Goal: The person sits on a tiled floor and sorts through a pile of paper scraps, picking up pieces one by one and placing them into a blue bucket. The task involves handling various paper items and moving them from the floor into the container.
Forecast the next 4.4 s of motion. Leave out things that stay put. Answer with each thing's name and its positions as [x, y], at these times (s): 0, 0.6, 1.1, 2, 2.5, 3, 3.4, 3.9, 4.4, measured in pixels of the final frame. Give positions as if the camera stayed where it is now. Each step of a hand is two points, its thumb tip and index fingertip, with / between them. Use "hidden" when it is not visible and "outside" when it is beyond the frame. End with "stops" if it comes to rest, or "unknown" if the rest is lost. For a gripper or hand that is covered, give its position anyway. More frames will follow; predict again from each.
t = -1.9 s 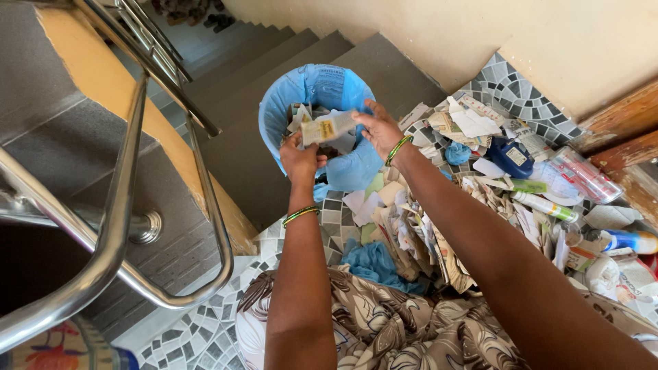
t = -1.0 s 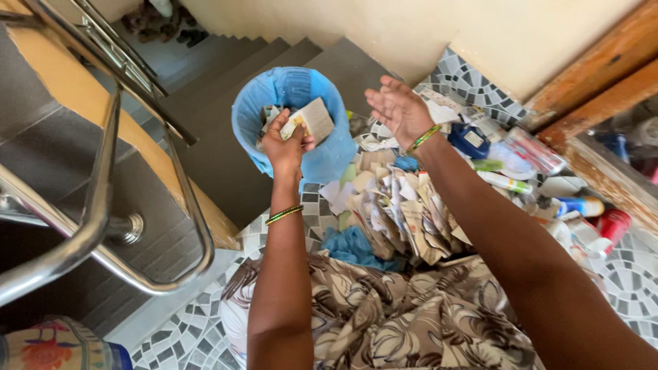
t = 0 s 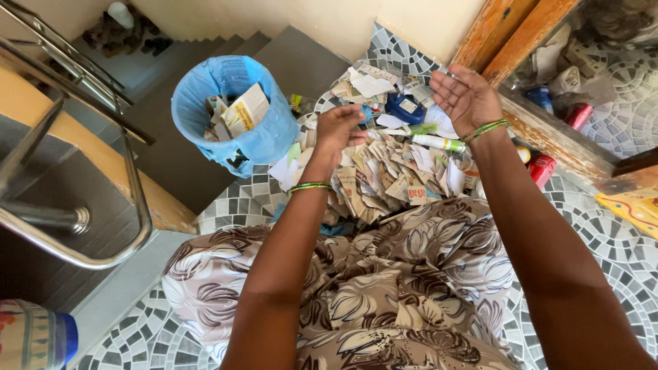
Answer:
large newspaper scrap with fine print: hidden hidden hidden [402, 154] [385, 148] [368, 134] [346, 118] [292, 109] [250, 106]
left hand: [360, 116]/[360, 109] [386, 116]/[384, 115] [389, 136]/[387, 142] [398, 145]/[389, 148] [370, 130]/[367, 131] [349, 115]/[345, 116] [313, 118]/[306, 120] [245, 124]/[239, 128] [201, 121]/[198, 127]
right hand: [464, 72]/[452, 68] [440, 87]/[434, 89] [423, 118]/[419, 119] [420, 123]/[419, 125] [407, 124]/[403, 132] [395, 122]/[383, 129] [367, 128]/[366, 112] [321, 106]/[321, 93] [275, 97]/[277, 90]

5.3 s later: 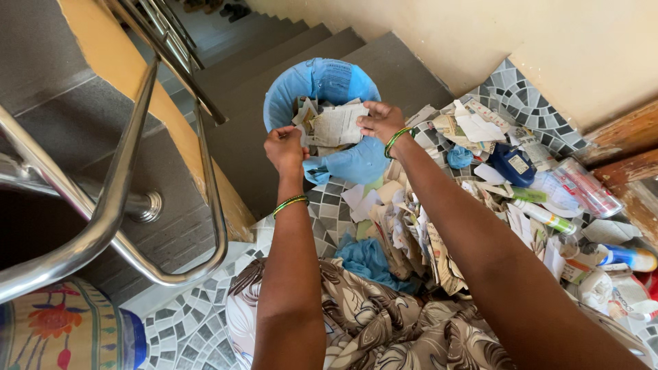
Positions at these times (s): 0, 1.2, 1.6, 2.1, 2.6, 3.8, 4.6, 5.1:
bunch of scraps with white slip: hidden hidden hidden [507, 211] [506, 210] [509, 209] [498, 186] [497, 181]
left hand: [297, 130]/[293, 129] [460, 152]/[458, 146] [504, 174]/[496, 179] [502, 204]/[490, 207] [506, 207]/[499, 206] [500, 208]/[493, 196] [488, 187]/[479, 168] [485, 184]/[474, 165]
right hand: [361, 119]/[365, 105] [551, 135]/[546, 127] [547, 176]/[543, 169] [517, 199]/[520, 197] [512, 198]/[515, 195] [523, 187]/[524, 187] [534, 179]/[520, 186] [520, 178]/[502, 183]

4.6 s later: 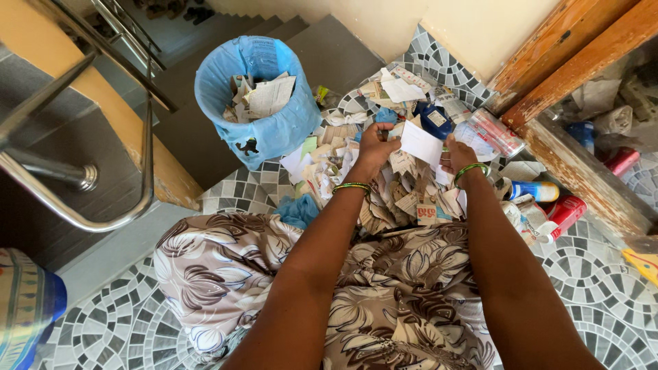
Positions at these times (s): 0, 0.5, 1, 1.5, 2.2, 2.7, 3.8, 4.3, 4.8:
bunch of scraps with white slip: [419, 145] [412, 138] [416, 138] [407, 137] [399, 135] [361, 127] [261, 78] [261, 87] [264, 97]
left hand: [401, 142]/[393, 126] [393, 137]/[386, 122] [392, 138]/[397, 126] [378, 140]/[385, 129] [378, 143]/[378, 138] [340, 134]/[341, 127] [251, 89]/[245, 83] [256, 100]/[249, 95] [260, 99]/[240, 94]
right hand: [450, 135]/[443, 145] [427, 131]/[418, 140] [442, 125]/[426, 126] [434, 129]/[419, 125] [412, 137]/[414, 126] [374, 130]/[373, 117] [292, 83]/[298, 73] stops

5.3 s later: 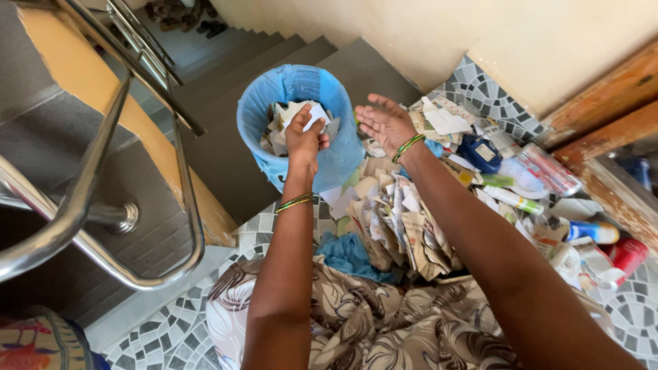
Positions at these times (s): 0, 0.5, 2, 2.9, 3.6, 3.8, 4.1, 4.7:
paper scrap with bold black lettering: hidden hidden [453, 173] [434, 169] [391, 144] [366, 137] [335, 126] [320, 128]
left hand: [322, 120]/[309, 106] [382, 152]/[383, 137] [435, 170]/[435, 154] [417, 175]/[421, 167] [368, 153]/[366, 142] [344, 149]/[338, 142] [317, 138]/[309, 135] [310, 142]/[308, 134]
right hand: [369, 111]/[370, 99] [447, 126]/[445, 112] [458, 174]/[459, 156] [461, 170]/[459, 160] [415, 148]/[425, 131] [392, 146]/[398, 130] [363, 139]/[359, 125] [339, 140]/[336, 126]

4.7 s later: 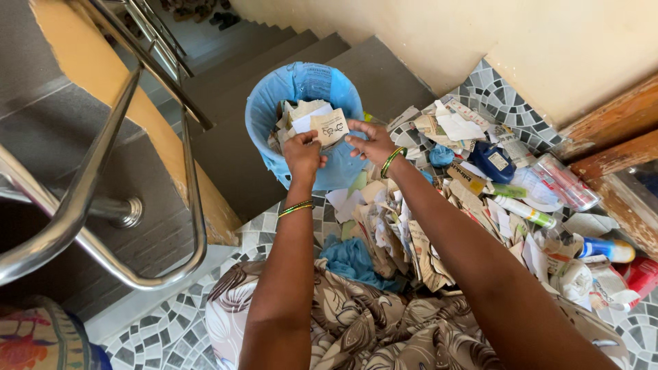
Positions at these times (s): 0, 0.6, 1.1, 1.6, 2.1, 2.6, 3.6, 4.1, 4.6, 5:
small torn newsprint scrap: hidden hidden hidden hidden [462, 192] [462, 192] [463, 183] [456, 174] [406, 159] [356, 136]
left hand: [318, 141]/[317, 133] [325, 145]/[320, 134] [341, 144]/[325, 120] [432, 157]/[428, 141] [450, 173]/[451, 168] [452, 178]/[450, 177] [453, 180]/[455, 177] [443, 168]/[445, 164] [388, 160]/[390, 153] [336, 142]/[338, 133]
right hand: [348, 140]/[346, 125] [353, 139]/[353, 125] [421, 120]/[417, 113] [498, 132]/[489, 126] [495, 163]/[487, 159] [476, 182]/[474, 177] [467, 185]/[469, 177] [463, 175]/[463, 165] [422, 163]/[419, 154] [378, 136]/[374, 130]

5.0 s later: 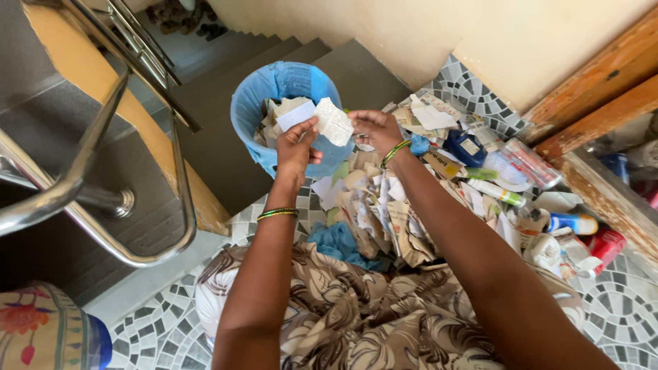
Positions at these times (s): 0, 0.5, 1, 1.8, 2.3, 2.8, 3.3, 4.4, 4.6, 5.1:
small torn newsprint scrap: [333, 121] [311, 107] [310, 109] [309, 125] stops
left hand: [315, 129]/[317, 120] [300, 118]/[299, 110] [302, 121]/[300, 113] [312, 126]/[306, 118] [309, 111]/[293, 97] [362, 118]/[357, 101] [433, 130]/[431, 127] [431, 181]/[422, 180] [433, 187]/[425, 185] [442, 192]/[429, 197]
right hand: [355, 122]/[352, 117] [334, 119]/[330, 110] [325, 115]/[325, 108] [323, 119]/[323, 112] [343, 105]/[340, 102] [432, 97]/[423, 93] [503, 120]/[495, 116] [457, 177]/[456, 171] [451, 186]/[451, 176] [446, 192]/[446, 178]

